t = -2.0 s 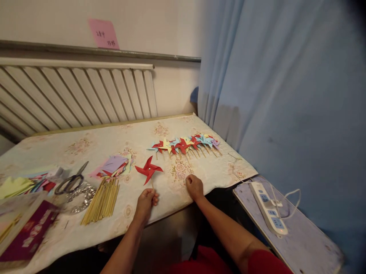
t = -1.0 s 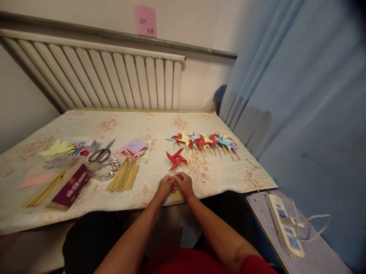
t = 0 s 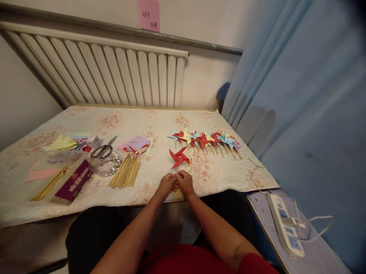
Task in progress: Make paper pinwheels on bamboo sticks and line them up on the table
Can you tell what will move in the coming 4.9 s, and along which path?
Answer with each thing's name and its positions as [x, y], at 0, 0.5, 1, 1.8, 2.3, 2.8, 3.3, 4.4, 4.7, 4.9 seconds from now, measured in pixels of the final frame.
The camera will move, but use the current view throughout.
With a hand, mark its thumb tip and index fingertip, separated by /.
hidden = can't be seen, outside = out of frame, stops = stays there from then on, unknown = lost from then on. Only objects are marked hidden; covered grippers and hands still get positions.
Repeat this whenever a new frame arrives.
red paper pinwheel on a bamboo stick: [179, 159] [197, 153] [235, 149] [239, 146] [237, 146] [237, 147] [237, 150] stops
left hand: [178, 178]/[176, 179] [179, 176]/[176, 178] [178, 176]/[176, 178] [178, 175]/[176, 178] [177, 175]/[176, 178] [178, 175]/[176, 178] [178, 176]/[176, 178] [156, 187]/[155, 190] [150, 173]/[150, 175] [144, 170]/[144, 172]
right hand: [177, 174]/[177, 177] [196, 168]/[195, 171] [236, 164]/[233, 164] [243, 159]/[241, 159] [243, 158]/[240, 159] [242, 159]/[241, 159] [243, 163]/[244, 162] [191, 171]/[191, 174] [171, 162]/[171, 165] [157, 153]/[156, 155]

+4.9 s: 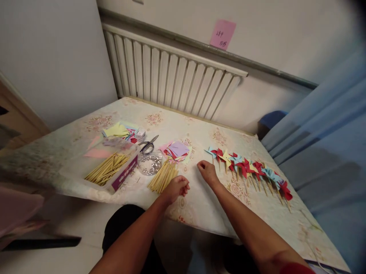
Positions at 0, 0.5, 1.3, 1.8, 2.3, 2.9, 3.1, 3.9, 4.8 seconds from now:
lilac paper square with diagonal cuts: [178, 149] [178, 149] [177, 149] [181, 147] [193, 144] [202, 171] [205, 182] [226, 204] [231, 211]
left hand: [189, 182]/[187, 184] [186, 176]/[184, 179] [186, 176]/[185, 178] [186, 176]/[184, 178] [186, 175]/[184, 177] [181, 175]/[190, 178] [189, 179]/[196, 179] [231, 207]/[225, 192] [239, 217]/[230, 194]
right hand: [200, 166]/[198, 167] [176, 153]/[177, 148] [181, 150]/[179, 152] [190, 146]/[188, 147] [201, 146]/[201, 146] [210, 172]/[212, 172] [216, 183]/[217, 183] [238, 212]/[233, 202] [243, 216]/[236, 207]

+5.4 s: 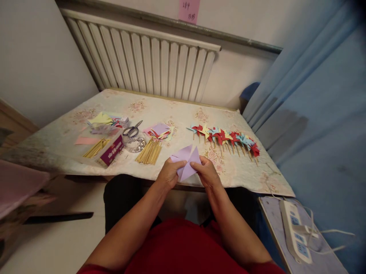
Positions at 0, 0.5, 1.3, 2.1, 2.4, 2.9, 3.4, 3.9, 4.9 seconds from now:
left hand: [190, 161]/[188, 153] [188, 161]/[186, 154] [187, 162]/[186, 156] [187, 162]/[186, 159] [187, 162]/[185, 158] [185, 163]/[185, 159] [186, 165]/[185, 163] [186, 167]/[187, 164] [177, 175]/[184, 170]

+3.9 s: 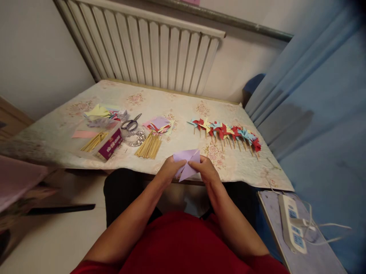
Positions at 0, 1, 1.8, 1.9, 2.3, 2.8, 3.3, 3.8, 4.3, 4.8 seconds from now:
left hand: [187, 161]/[187, 159] [178, 170]/[184, 164] [185, 163]/[183, 165] [186, 161]/[183, 163] [185, 160]/[183, 161] [183, 159]/[181, 161] [183, 160]/[182, 162] [186, 163]/[184, 158] [187, 162]/[186, 159] [184, 161]/[184, 158]

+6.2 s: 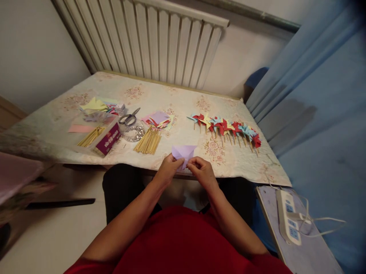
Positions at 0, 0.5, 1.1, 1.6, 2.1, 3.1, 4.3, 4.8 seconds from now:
right hand: [187, 164]/[188, 166] [186, 162]/[189, 165] [188, 163]/[189, 165] [187, 162]/[189, 166] [187, 161]/[189, 165] [196, 155]/[197, 159] [191, 160]/[191, 161] [188, 162]/[190, 161]

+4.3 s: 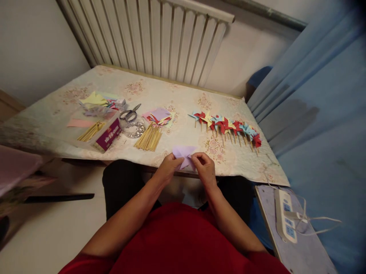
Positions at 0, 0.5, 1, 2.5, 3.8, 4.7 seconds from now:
lilac paper square with diagonal cuts: [185, 156] [185, 156] [185, 155] [188, 165] [188, 155] [185, 155]
left hand: [186, 159]/[187, 155] [186, 160]/[188, 155] [186, 159]/[188, 155] [185, 169]/[187, 169] [188, 156]/[188, 154] [187, 156]/[187, 154]
right hand: [193, 158]/[192, 159] [190, 159]/[191, 159] [189, 158]/[190, 158] [189, 167]/[188, 167] [194, 152]/[195, 152] [194, 154]/[195, 154]

